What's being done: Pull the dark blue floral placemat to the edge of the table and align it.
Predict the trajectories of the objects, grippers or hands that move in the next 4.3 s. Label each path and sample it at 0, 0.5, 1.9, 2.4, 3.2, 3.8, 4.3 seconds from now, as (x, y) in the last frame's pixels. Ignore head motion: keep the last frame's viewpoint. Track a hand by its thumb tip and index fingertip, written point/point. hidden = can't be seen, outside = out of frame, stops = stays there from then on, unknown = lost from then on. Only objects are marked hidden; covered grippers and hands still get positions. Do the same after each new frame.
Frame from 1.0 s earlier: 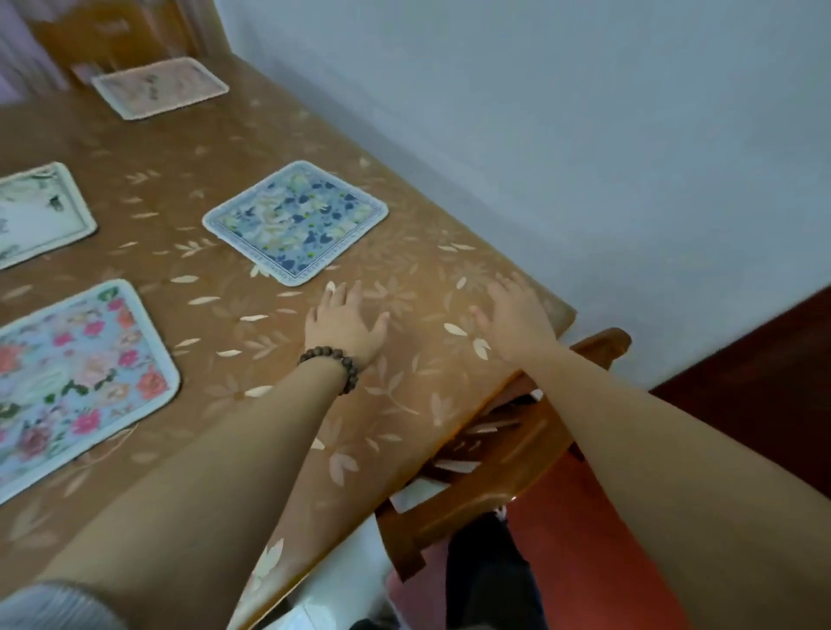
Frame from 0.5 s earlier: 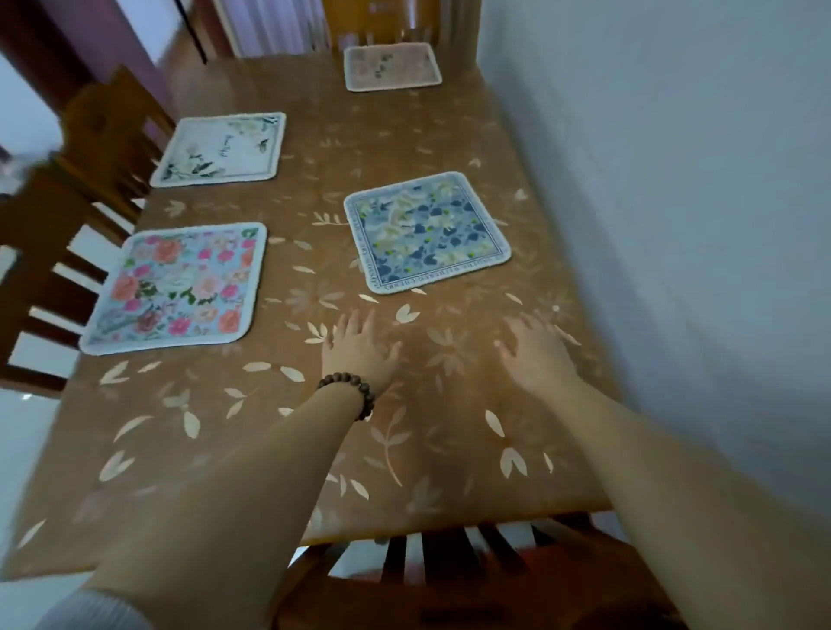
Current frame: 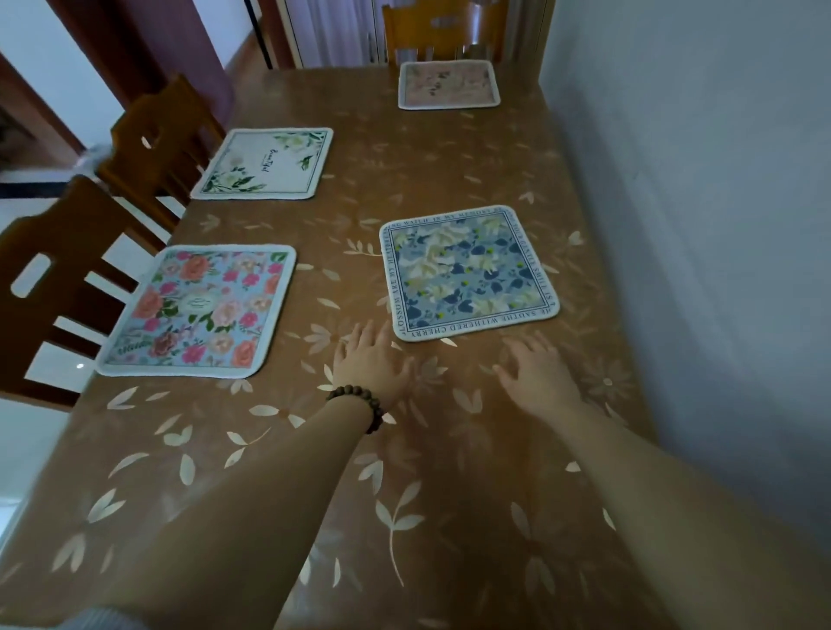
dark blue floral placemat: (466, 269) (466, 271) (463, 367) (457, 414) (443, 411) (436, 393) (440, 393)
left hand: (409, 351)/(386, 316) (436, 338)/(419, 300) (393, 448)/(409, 430) (386, 521)/(394, 485) (417, 536)/(379, 474) (362, 431)/(329, 375) (378, 426)/(358, 373)
right hand: (494, 361)/(505, 334) (451, 337)/(468, 300) (478, 445)/(463, 424) (456, 515)/(455, 480) (502, 496)/(530, 419) (432, 492)/(495, 444) (427, 488)/(490, 433)

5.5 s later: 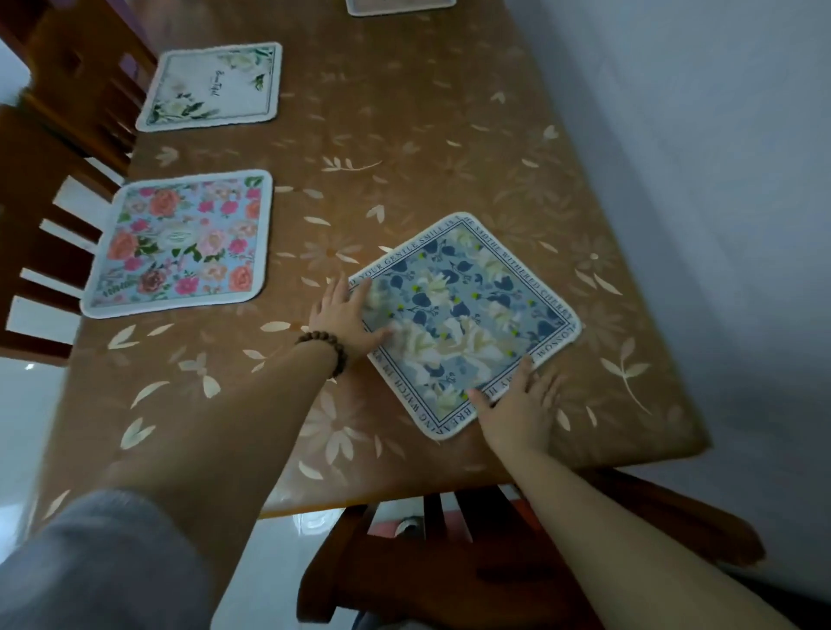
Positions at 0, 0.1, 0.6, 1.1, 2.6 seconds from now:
dark blue floral placemat: (457, 320) (453, 320) (453, 312) (450, 320) (455, 357)
left hand: (392, 326)/(366, 276) (396, 317)/(366, 267) (383, 349)/(366, 311) (414, 412)/(367, 345) (417, 444)/(355, 404)
right hand: (471, 383)/(534, 354) (462, 388)/(525, 359) (490, 346)/(532, 309) (487, 381)/(536, 323) (509, 424)/(555, 368)

